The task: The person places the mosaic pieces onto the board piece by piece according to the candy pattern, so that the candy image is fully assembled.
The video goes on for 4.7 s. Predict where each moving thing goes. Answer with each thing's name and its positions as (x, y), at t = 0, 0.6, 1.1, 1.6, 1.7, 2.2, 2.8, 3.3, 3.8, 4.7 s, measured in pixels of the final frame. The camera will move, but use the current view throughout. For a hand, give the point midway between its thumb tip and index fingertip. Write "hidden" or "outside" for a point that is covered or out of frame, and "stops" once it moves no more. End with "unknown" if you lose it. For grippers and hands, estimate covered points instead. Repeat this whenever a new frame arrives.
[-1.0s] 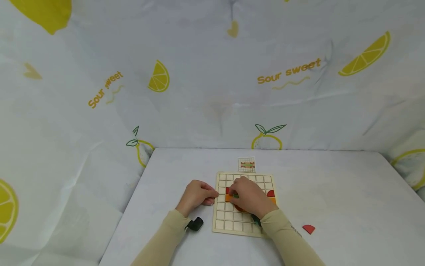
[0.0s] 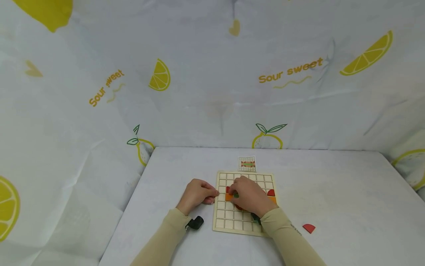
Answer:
red quarter-circle mosaic piece: (309, 228) (309, 228) (309, 228) (309, 228) (309, 228) (305, 228) (304, 221) (305, 225) (304, 223) (251, 198)
right hand: (235, 200) (235, 200) (276, 204) (318, 230) (321, 234) (314, 234) (310, 228) (318, 231) (310, 230) (255, 202)

